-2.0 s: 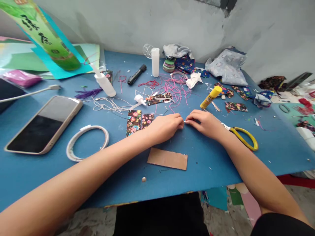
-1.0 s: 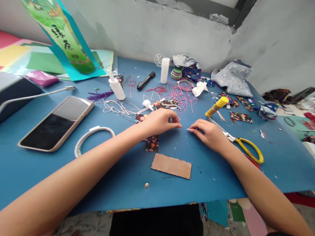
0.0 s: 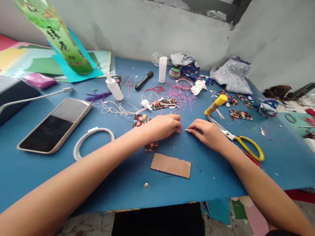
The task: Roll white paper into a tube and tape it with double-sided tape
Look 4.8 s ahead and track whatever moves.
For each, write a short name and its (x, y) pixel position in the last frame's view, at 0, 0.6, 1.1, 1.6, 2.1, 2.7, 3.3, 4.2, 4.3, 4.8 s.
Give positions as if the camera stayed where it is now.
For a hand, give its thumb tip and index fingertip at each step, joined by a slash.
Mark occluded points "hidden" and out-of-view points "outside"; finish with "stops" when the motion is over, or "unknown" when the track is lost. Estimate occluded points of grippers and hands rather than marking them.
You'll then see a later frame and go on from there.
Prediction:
small rolled white paper tube: (187, 130) (187, 130) (186, 134) (187, 140) (187, 141) (187, 143) (187, 141) (186, 143) (187, 144) (191, 139)
left hand: (177, 129)/(177, 133) (171, 113)/(171, 113) (164, 100)/(167, 98) (174, 116)/(176, 116) (175, 118)/(177, 119) (177, 121)/(178, 122) (183, 137)/(185, 138) (183, 136)/(184, 137) (183, 136)/(184, 137) (186, 145)/(187, 144)
right hand: (189, 131)/(188, 131) (189, 131)/(188, 132) (188, 134)/(187, 136) (189, 141)/(187, 143) (189, 143)/(187, 145) (188, 144)/(187, 146) (188, 141)/(187, 143) (187, 143)/(187, 145) (189, 142)/(188, 145) (193, 139)/(192, 141)

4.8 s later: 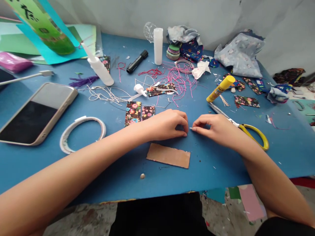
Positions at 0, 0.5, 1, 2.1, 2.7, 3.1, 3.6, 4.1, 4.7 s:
left hand: (186, 134)/(187, 134) (188, 133)/(186, 134) (187, 133)/(186, 136) (185, 132)/(184, 135) (185, 133)/(185, 135) (186, 133)/(186, 136) (190, 135)/(187, 139) (191, 135)/(185, 141) (189, 133)/(189, 135)
right hand: (194, 128)/(193, 131) (192, 131)/(188, 135) (191, 132)/(188, 135) (193, 132)/(190, 137) (195, 133)/(192, 136) (197, 129)/(191, 134) (195, 135)/(195, 138) (198, 132)/(198, 138) (196, 132)/(192, 135)

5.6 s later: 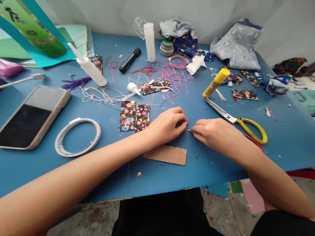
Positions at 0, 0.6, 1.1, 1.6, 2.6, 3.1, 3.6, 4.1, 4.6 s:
small rolled white paper tube: (190, 130) (191, 129) (198, 122) (198, 123) (199, 118) stops
left hand: (185, 123)/(187, 124) (188, 127)/(190, 127) (192, 139)/(195, 133) (190, 138)/(196, 132) (182, 114)/(188, 115) stops
right hand: (195, 132)/(197, 136) (195, 130)/(193, 133) (202, 123)/(200, 126) (203, 122)/(200, 125) (208, 144)/(192, 138) (208, 142)/(191, 134) (212, 141)/(190, 132) (223, 142)/(203, 135) (222, 140)/(199, 133)

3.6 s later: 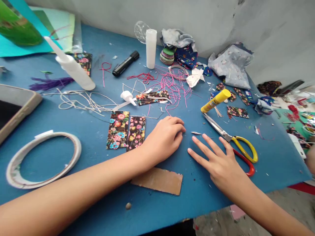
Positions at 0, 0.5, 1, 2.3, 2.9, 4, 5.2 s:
small rolled white paper tube: (196, 133) (196, 133) (196, 133) (196, 133) (196, 133) (177, 147) (176, 147)
left hand: (181, 131)/(186, 132) (181, 131)/(186, 133) (181, 132)/(185, 133) (183, 154)/(187, 153) (123, 183)/(135, 173) (176, 150)/(177, 152) (172, 149)/(175, 143)
right hand: (209, 160)/(187, 149) (220, 163)/(200, 153) (218, 159)/(196, 150) (231, 188)/(229, 171) (234, 181)/(228, 186) (190, 147)/(183, 148) (197, 142)/(189, 145)

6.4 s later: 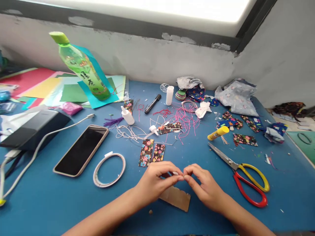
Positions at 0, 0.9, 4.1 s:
small rolled white paper tube: (178, 174) (190, 146) (192, 148)
right hand: (186, 175)/(184, 181) (197, 147)/(196, 147) (199, 154)/(192, 153)

